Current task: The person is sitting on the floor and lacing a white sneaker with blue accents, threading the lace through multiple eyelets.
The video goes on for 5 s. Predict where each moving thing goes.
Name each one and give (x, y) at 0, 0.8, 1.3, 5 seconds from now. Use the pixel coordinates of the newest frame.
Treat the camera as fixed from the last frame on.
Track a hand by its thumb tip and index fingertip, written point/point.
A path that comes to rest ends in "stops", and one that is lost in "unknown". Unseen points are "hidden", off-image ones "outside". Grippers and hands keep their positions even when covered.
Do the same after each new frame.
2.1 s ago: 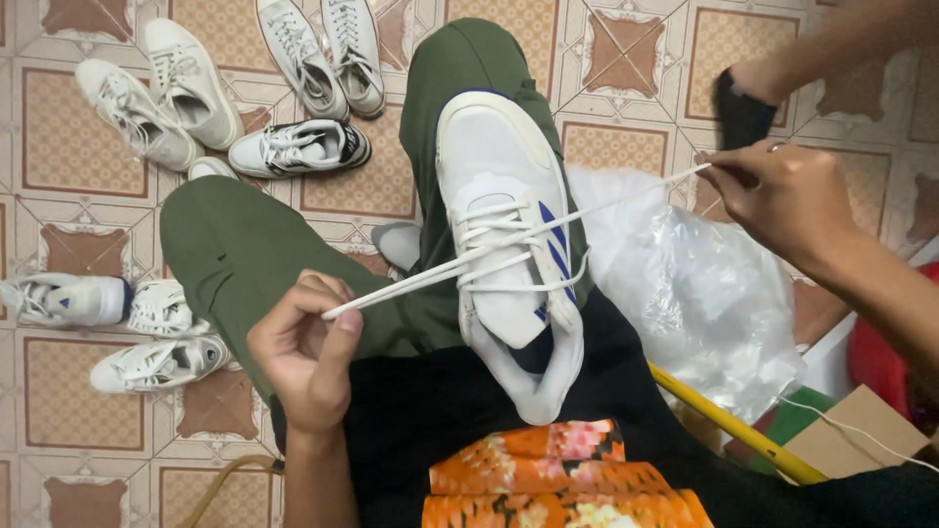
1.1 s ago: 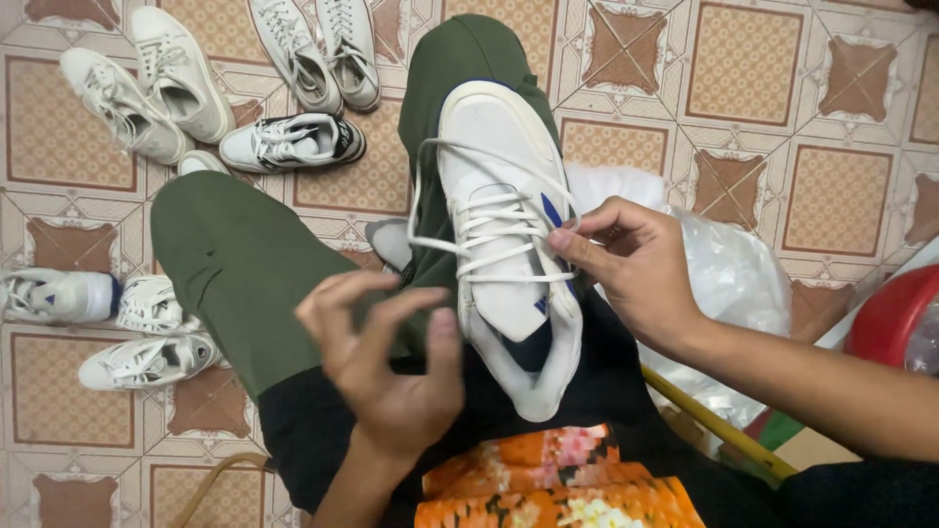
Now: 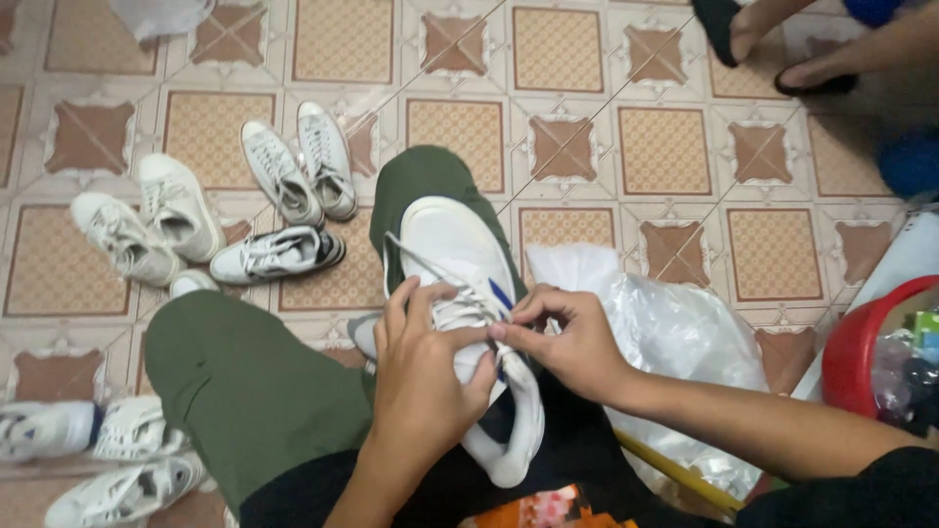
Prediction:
white sneaker with blue stripes: (469, 323) (466, 327) (476, 324) (437, 375)
white shoelace: (467, 305) (468, 312) (472, 306) outside
left hand: (488, 359)/(491, 332) (486, 364)/(483, 356) (497, 379)/(503, 370) unknown
right hand: (501, 335)/(516, 337) (504, 350)/(503, 341) (526, 340)/(523, 334) (437, 479)/(362, 413)

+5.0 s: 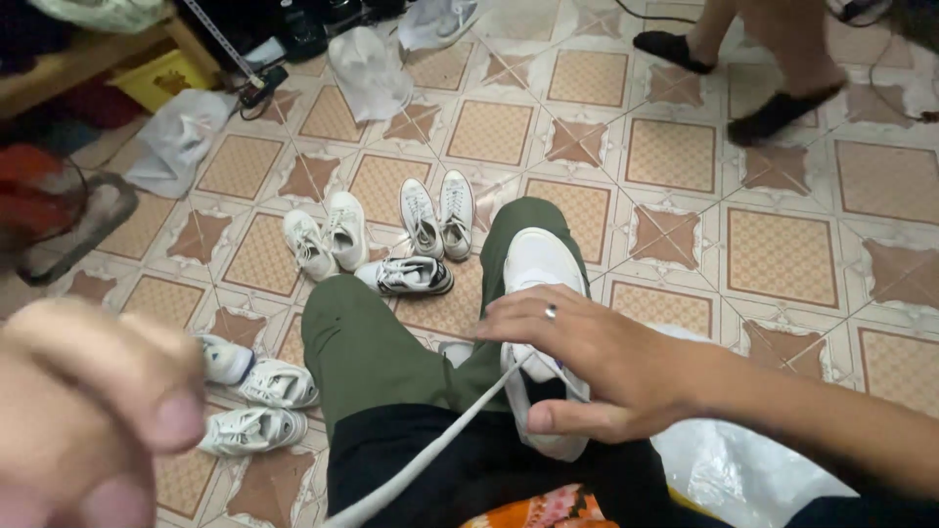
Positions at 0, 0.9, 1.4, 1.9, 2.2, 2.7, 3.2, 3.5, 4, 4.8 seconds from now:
white sneaker with blue stripes: (546, 337) (549, 325) (550, 324) (550, 324) (545, 322) (545, 317) stops
white shoelace: (491, 393) (583, 307) (571, 300) (534, 303) (534, 302) (540, 305) (534, 303) (528, 303) stops
left hand: (113, 507)/(78, 492) (526, 361)/(536, 326) (517, 295)/(509, 306) (384, 244)/(375, 263) (514, 375)/(504, 327) (538, 382)/(524, 343) (539, 383)/(529, 350) (535, 382)/(525, 357) (533, 381)/(516, 346) (518, 371)/(504, 329)
right hand: (532, 404)/(489, 341) outside unknown

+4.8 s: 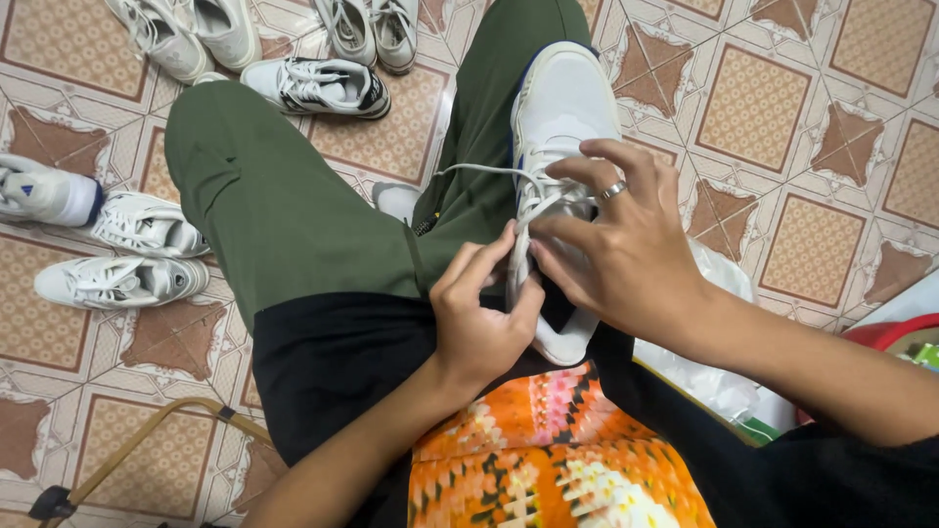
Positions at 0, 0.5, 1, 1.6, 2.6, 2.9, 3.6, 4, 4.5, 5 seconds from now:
white sneaker with blue stripes: (560, 198) (562, 206) (572, 214) (575, 202) (604, 188) (624, 188) (630, 217) (638, 200) (630, 202) (622, 205)
white shoelace: (549, 188) (545, 194) (566, 208) (553, 203) (573, 211) (578, 208) (604, 215) (602, 205) (602, 205) (588, 207)
left hand: (532, 281)/(517, 227) (533, 269)/(526, 229) (524, 263)/(517, 228) (523, 258)/(515, 228) (558, 243)/(554, 219) (571, 240)/(564, 232) (574, 244)/(561, 258) (564, 244)/(561, 229) (577, 257)/(564, 234) (563, 256)/(546, 226)
right hand: (537, 244)/(542, 230) (574, 253)/(577, 248) (716, 367)/(717, 374) (724, 403)/(737, 411) (728, 374)/(721, 378) (714, 354)/(712, 354) (637, 290)/(650, 256) (626, 272)/(630, 258) (657, 280)/(659, 279) (651, 280)/(647, 278)

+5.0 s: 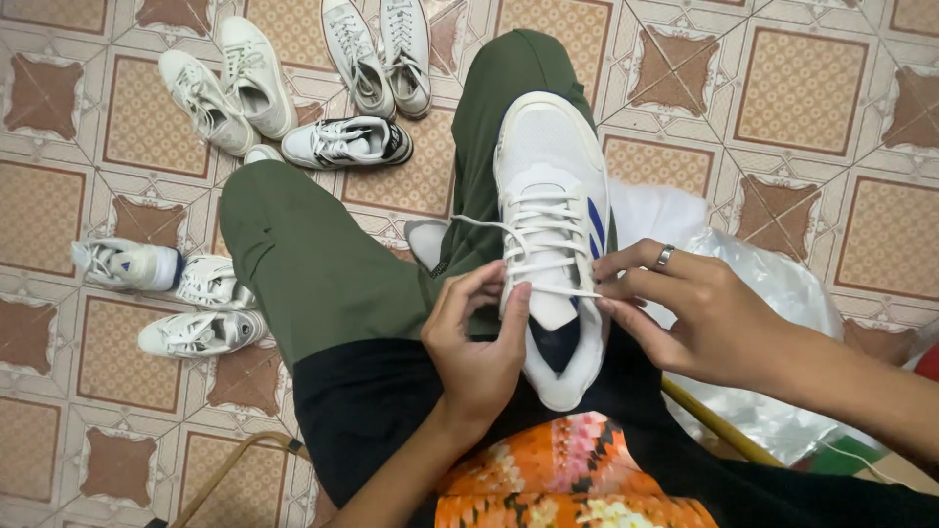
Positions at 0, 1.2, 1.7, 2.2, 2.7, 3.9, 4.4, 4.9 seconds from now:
white sneaker with blue stripes: (552, 246) (546, 283) (546, 283) (540, 283) (532, 249) (532, 249) (532, 249) (541, 243)
white shoelace: (543, 242) (563, 250) (540, 266) (606, 288) (591, 307) (552, 238) (553, 222) (555, 226)
left hand: (522, 291)/(501, 265) (462, 439)/(427, 441) (155, 320)/(90, 312) (574, 307)/(568, 305) (577, 347)/(562, 384) (383, 350)/(378, 356) (493, 303)/(458, 279) (578, 291)/(578, 258)
right hand: (614, 307)/(609, 305) (685, 250)/(652, 224) (840, 265)/(851, 255) (882, 278)/(890, 295) (766, 309)/(734, 310) (731, 201)/(723, 194) (617, 250)/(632, 260) (610, 261)/(616, 258)

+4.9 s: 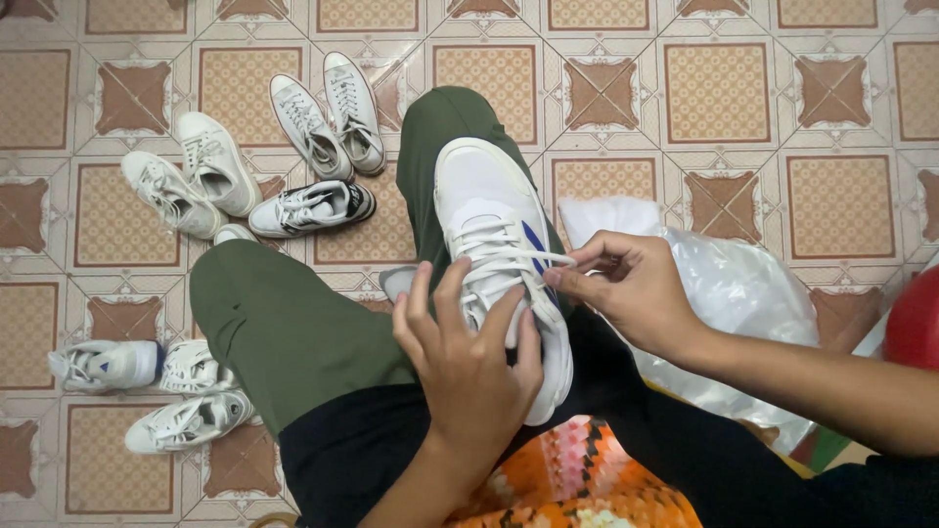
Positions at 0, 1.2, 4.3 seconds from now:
white shoelace: (499, 261) (506, 260) (472, 274)
left hand: (527, 320)/(518, 289) (537, 299)/(531, 298) unknown
right hand: (556, 284)/(562, 279) (548, 314)/(545, 271) (511, 352)/(518, 348)

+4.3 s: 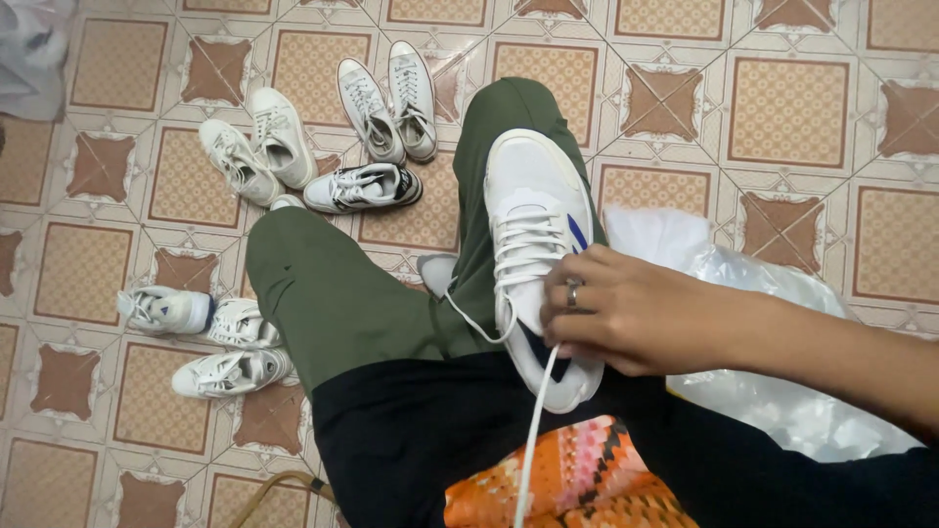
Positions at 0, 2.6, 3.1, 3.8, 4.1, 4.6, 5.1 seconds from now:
white sneaker with blue stripes: (540, 264) (549, 289) (517, 273) (504, 271) stops
white shoelace: (528, 261) (549, 270) (516, 260) (514, 251) stops
right hand: (556, 342)/(563, 340) outside (527, 317)/(551, 326) (538, 332)/(547, 334) (533, 331)/(545, 329) (530, 330)/(546, 322) (540, 327)/(555, 325)

